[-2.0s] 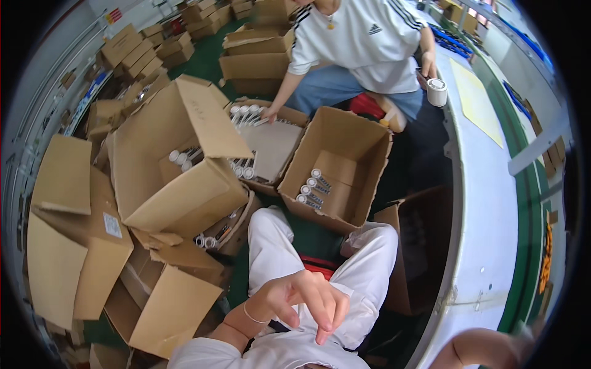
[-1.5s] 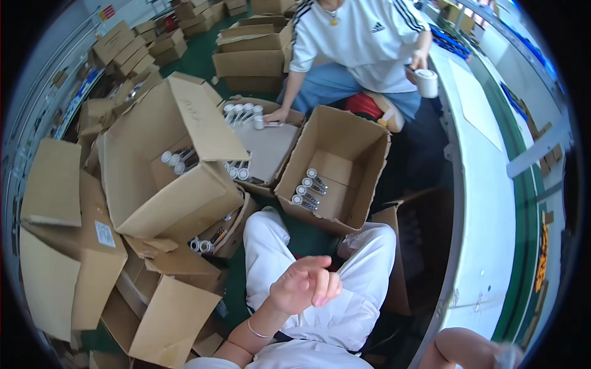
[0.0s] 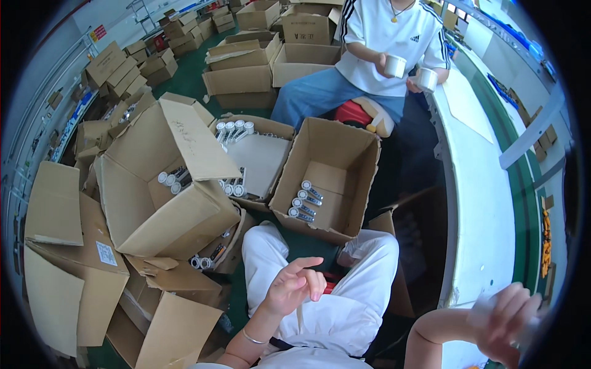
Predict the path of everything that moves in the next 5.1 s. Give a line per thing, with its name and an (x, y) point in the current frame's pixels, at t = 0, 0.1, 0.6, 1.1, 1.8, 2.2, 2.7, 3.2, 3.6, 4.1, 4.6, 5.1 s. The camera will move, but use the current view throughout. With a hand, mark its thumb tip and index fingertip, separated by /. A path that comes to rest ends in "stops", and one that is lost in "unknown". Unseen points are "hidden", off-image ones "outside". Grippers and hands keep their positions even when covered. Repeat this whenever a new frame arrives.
white handheld fan: (506, 321) (510, 332) (514, 332) (516, 335) (519, 340) (524, 327) (544, 291) (501, 330) (482, 329) (502, 309) (534, 266) (525, 276)
left hand: (302, 281)/(324, 261) (302, 281)/(323, 259) (296, 266)/(307, 236) (279, 280)/(282, 250) (295, 281)/(303, 256) (296, 281)/(307, 267) (284, 273)/(297, 269) (278, 243)/(291, 237) (285, 244)/(299, 235) (274, 255)/(286, 246) (245, 266)/(257, 259) (241, 263)/(251, 258)

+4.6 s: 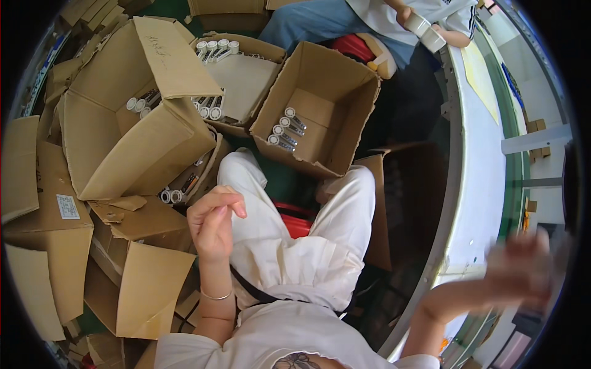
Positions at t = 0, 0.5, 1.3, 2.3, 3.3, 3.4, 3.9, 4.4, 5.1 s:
white handheld fan: (536, 268) (527, 273) (514, 317) (330, 107) (312, 179) (313, 176) (308, 164) stops
white handheld fan: (217, 109) (217, 109) (217, 109) (217, 109) (217, 109) (217, 109) (217, 109) (235, 94) (250, 226)
white handheld fan: (206, 108) (206, 108) (206, 108) (206, 108) (206, 108) (206, 108) (206, 108) (227, 89) (253, 217)
left hand: (222, 211)/(238, 201) (216, 208)/(230, 200) (260, 223)/(277, 213) (270, 139)/(271, 124) (226, 139)/(220, 133) (230, 131)/(224, 125) (221, 113)/(203, 106) (235, 104)/(225, 90) (253, 234)/(261, 215)

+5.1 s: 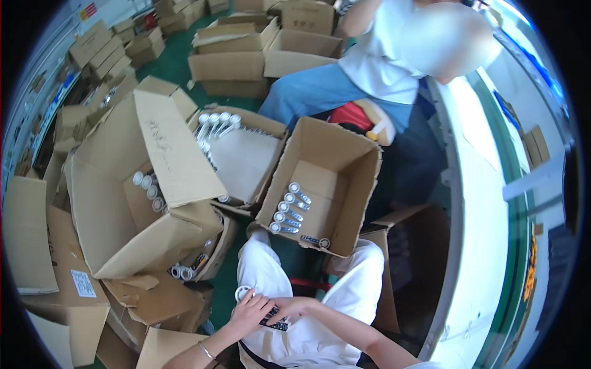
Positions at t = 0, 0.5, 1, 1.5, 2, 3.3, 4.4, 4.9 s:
white handheld fan: (261, 314) (252, 307) (277, 282) (294, 278) (293, 281) (286, 286) (292, 287) (292, 288)
white handheld fan: (263, 306) (265, 292) (384, 276) (395, 290) (377, 290) (346, 291) (357, 289) (359, 292)
left hand: (264, 319)/(271, 304) (251, 318)/(240, 304) (291, 286)/(288, 274) (302, 288)/(303, 265) (303, 289)/(307, 280) (297, 296)/(300, 281) (303, 298)/(305, 284) (303, 301)/(305, 284)
right hand: (270, 323)/(263, 314) (264, 324)/(257, 309) (349, 302)/(359, 272) (390, 294)/(374, 283) (368, 294)/(359, 284) (338, 297)/(335, 285) (345, 298)/(344, 275) (347, 300)/(347, 275)

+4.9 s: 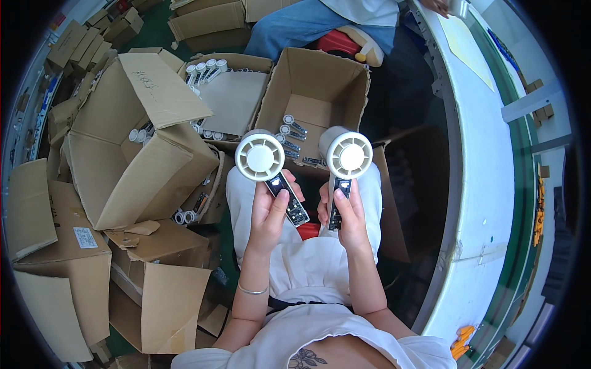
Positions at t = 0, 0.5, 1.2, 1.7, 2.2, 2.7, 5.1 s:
white handheld fan: (270, 173) (272, 177) (272, 176) (270, 178) (274, 181) (261, 194) hidden
white handheld fan: (344, 172) (347, 176) (344, 175) (338, 175) (337, 177) (370, 178) (508, 347)
left hand: (285, 191)/(288, 175) (288, 195)/(290, 178) (286, 194)/(290, 179) (285, 195)/(287, 180) (291, 199)/(294, 182) (283, 207)/(287, 195) unknown
right hand: (336, 190)/(334, 166) (337, 194)/(336, 169) (332, 194)/(336, 167) (326, 194)/(331, 168) (325, 196)/(330, 169) (354, 204)/(350, 175) unknown

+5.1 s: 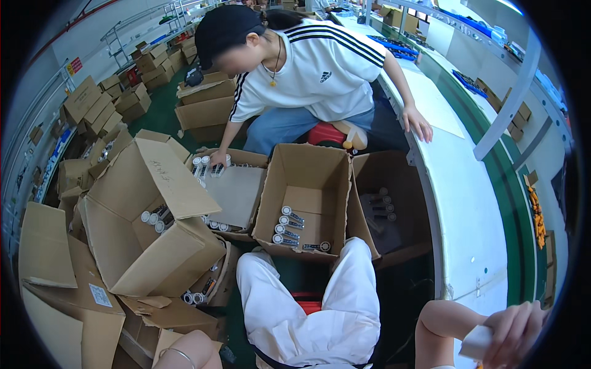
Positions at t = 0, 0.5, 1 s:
white handheld fan: (494, 343) (513, 324) (492, 340)

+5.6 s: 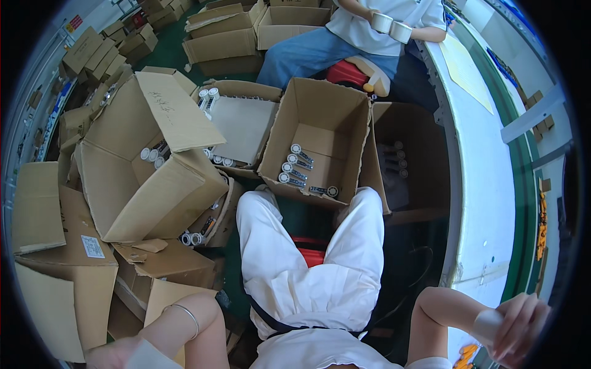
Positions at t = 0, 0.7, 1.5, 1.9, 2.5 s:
white handheld fan: (151, 357) (150, 351) (119, 335) (104, 325) (121, 343)
white handheld fan: (503, 330) hidden hidden (520, 279) (509, 298)

